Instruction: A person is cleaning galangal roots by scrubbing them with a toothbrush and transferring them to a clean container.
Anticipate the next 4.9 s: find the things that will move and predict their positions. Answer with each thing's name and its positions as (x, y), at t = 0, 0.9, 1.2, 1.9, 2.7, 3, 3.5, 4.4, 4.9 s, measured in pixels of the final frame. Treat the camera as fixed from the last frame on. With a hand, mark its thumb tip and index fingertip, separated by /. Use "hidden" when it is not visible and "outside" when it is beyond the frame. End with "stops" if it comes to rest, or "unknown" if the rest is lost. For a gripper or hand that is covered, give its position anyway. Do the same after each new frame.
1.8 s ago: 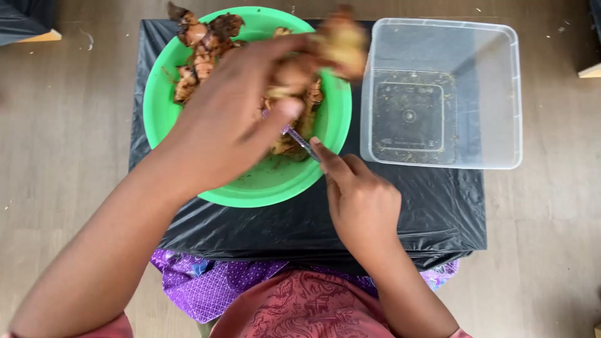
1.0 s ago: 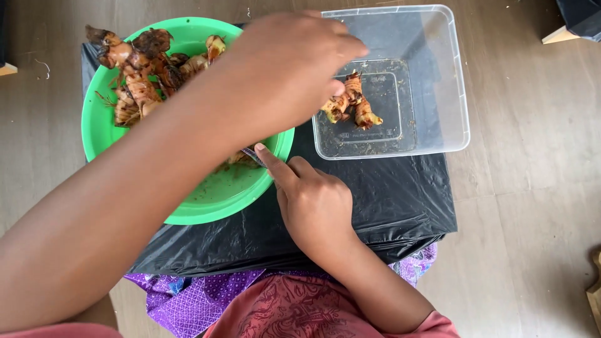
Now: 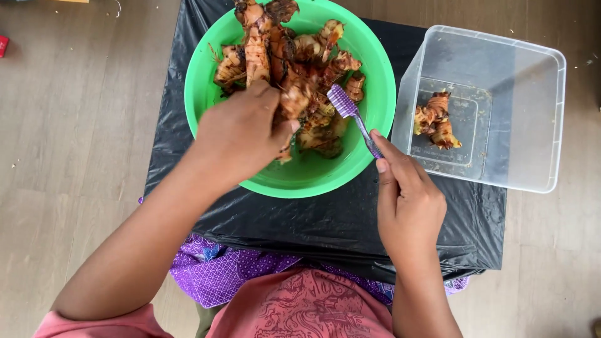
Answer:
purple toothbrush: (370, 143) (372, 143) (366, 145) (373, 143) (372, 148) (371, 150) (346, 176) (377, 141) (346, 114)
branched pinkish galangal root: (293, 105) (293, 135) (295, 140) (272, 114) (299, 136) (305, 130) (281, 129) (280, 90) (278, 106)
left hand: (287, 122)/(267, 109) (284, 155)/(289, 141) (280, 138)/(276, 134) (290, 142)/(291, 97) (294, 173)/(275, 145) (281, 166)/(302, 111) (260, 143)/(276, 119) (273, 104)/(270, 73) (274, 132)/(264, 93)
right hand: (385, 162)/(379, 136) (387, 161)/(381, 137) (381, 161)/(376, 137) (387, 162)/(382, 139) (387, 167)/(382, 142) (384, 165)/(389, 137) (359, 172)/(372, 177) (390, 161)/(392, 135) (372, 153)/(359, 112)

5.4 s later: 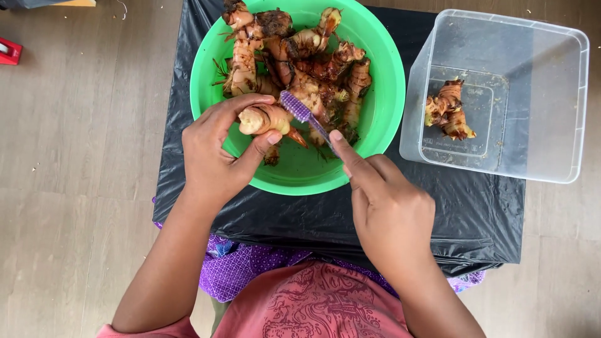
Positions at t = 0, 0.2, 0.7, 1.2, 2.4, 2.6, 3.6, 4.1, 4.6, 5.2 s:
purple toothbrush: (329, 139) (362, 114) (319, 156) (336, 124) (339, 134) (340, 130) (357, 162) (337, 126) (324, 144) (357, 152)
branched pinkish galangal root: (283, 113) (281, 107) (285, 107) (279, 110) (262, 107) (264, 106) (268, 108) (270, 127) (270, 128) (287, 121)
left hand: (279, 139)/(265, 101) (279, 132)/(262, 107) (282, 135)/(264, 102) (281, 134)/(257, 107) (256, 125)/(245, 97) (257, 120)/(246, 96) (244, 90)/(265, 76) (250, 123)/(278, 101) (240, 125)/(278, 101) (291, 154)/(291, 77)
right hand: (361, 174)/(340, 135) (384, 144)/(371, 108) (351, 189)/(328, 146) (359, 156)/(349, 118) (367, 167)/(352, 132) (369, 168)/(351, 133) (381, 172)/(363, 158) (356, 142)/(347, 114) (350, 156)/(336, 138) (369, 171)/(368, 147)

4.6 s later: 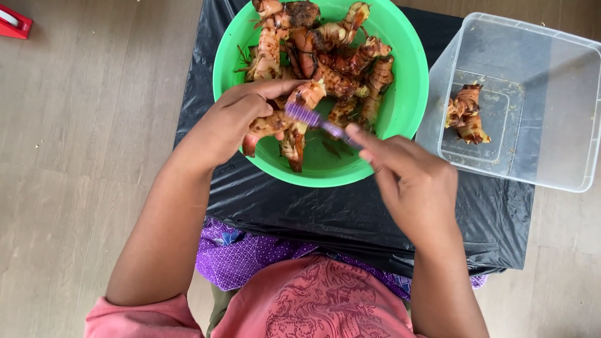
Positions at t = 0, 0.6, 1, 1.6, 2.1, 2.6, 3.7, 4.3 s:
purple toothbrush: (344, 135) (379, 145) (373, 133) (364, 149) (403, 134) (389, 135) (416, 144) (403, 145)
branched pinkish galangal root: (289, 115) (312, 107) (315, 109) (318, 109) (317, 111) (314, 111) (329, 117) (305, 91)
left hand: (260, 109)/(299, 88) (311, 142)/(322, 61) (311, 144)/(288, 52) (309, 146)/(290, 68) (311, 149)/(291, 84) (322, 138)/(277, 68) (338, 125)/(315, 103) (321, 98)/(288, 94)
right hand: (369, 149)/(357, 130) (389, 166)/(391, 140) (392, 160)/(390, 133) (375, 168)/(372, 142) (411, 152)/(417, 128) (398, 156)/(400, 130) (420, 165)/(429, 139) (411, 167)/(415, 137)

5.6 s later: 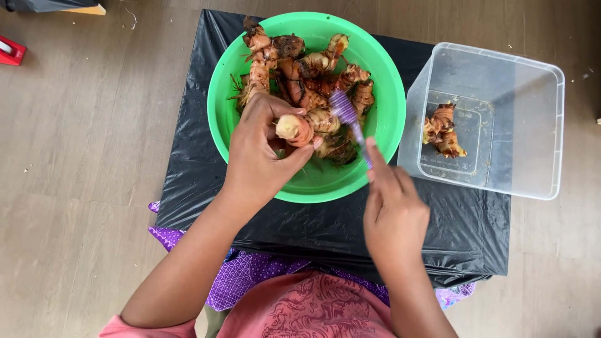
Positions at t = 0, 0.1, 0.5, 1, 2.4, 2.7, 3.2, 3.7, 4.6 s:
purple toothbrush: (362, 146) (371, 146) (350, 152) (353, 159) (375, 140) (378, 142) (383, 152) (376, 171) (361, 172)
branched pinkish galangal root: (305, 127) (305, 126) (312, 141) (310, 138) (313, 153) (309, 157) (281, 145) (293, 115) (304, 139)
left hand: (312, 145)/(294, 120) (315, 143)/(295, 120) (317, 156)/(309, 130) (314, 147)/(312, 123) (310, 173)/(308, 160) (305, 168)/(302, 167) (280, 161)/(261, 134) (281, 134)/(289, 95) (293, 152)/(297, 124)
right hand: (376, 177)/(375, 142) (381, 173)/(380, 140) (356, 172)/(357, 142) (356, 174)/(354, 153) (399, 175)/(386, 139) (410, 174)/(391, 141) (391, 176)/(389, 149) (403, 184)/(391, 164) (382, 175)/(372, 169)

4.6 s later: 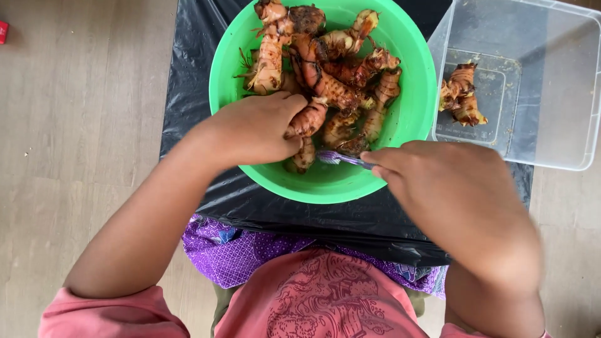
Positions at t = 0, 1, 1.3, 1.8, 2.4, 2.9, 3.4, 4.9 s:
purple toothbrush: (366, 164) (376, 150) (368, 149) (362, 137) (331, 137) (307, 137) (307, 137) (322, 135)
branched pinkish galangal root: (304, 127) (293, 91) (291, 91) (291, 100) (290, 111) (294, 111) (284, 85) (239, 94)
left hand: (293, 141)/(296, 110) (261, 62)/(296, 64) (270, 74)/(293, 62) (272, 75)/(295, 69) (292, 89)/(299, 87) (291, 88)/(293, 106) (235, 51)/(274, 37) (223, 57)/(247, 50)
right hand: (390, 168)/(378, 160) (401, 170)/(388, 141) (403, 165)/(385, 138) (368, 134)/(368, 107) (314, 110)/(314, 101) (318, 109)/(318, 113) (350, 119)/(350, 121) (329, 133)/(328, 101)

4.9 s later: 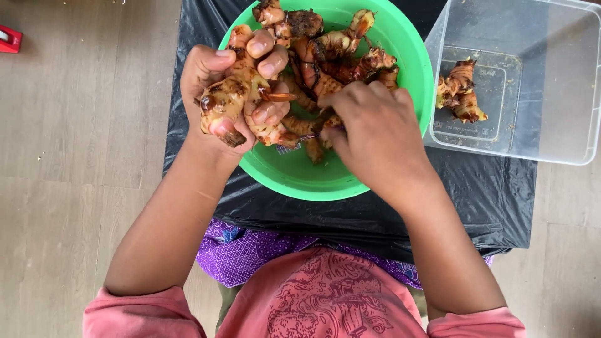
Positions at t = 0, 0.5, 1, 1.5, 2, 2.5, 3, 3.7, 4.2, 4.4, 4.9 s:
purple toothbrush: (324, 134) (330, 146) (351, 95) (366, 89) (375, 90) (385, 92) (374, 116) (381, 117) (341, 129) (357, 114) (368, 129)
branched pinkish galangal root: (242, 92) (246, 91) (268, 108) (303, 141) (306, 98) (305, 103) (301, 100) (296, 92) (313, 94) (310, 97) (313, 90)
left hand: (227, 56)/(250, 49) (230, 53)/(248, 45) (266, 84)/(279, 73) (282, 149)/(299, 113) (297, 119)/(296, 97) (293, 124)/(293, 88) (282, 127)/(289, 85) (278, 115)/(287, 77) (255, 57)/(321, 73) (250, 55)/(323, 68) (286, 92)/(310, 97)
right hand: (331, 131)/(330, 100) (335, 142)/(337, 126) (335, 99)/(341, 95) (366, 94)/(368, 80) (379, 101)/(374, 72) (392, 99)/(392, 83) (377, 126)/(374, 110) (382, 129)/(386, 113) (351, 138)/(345, 126) (363, 128)/(363, 111) (342, 151)/(347, 118)

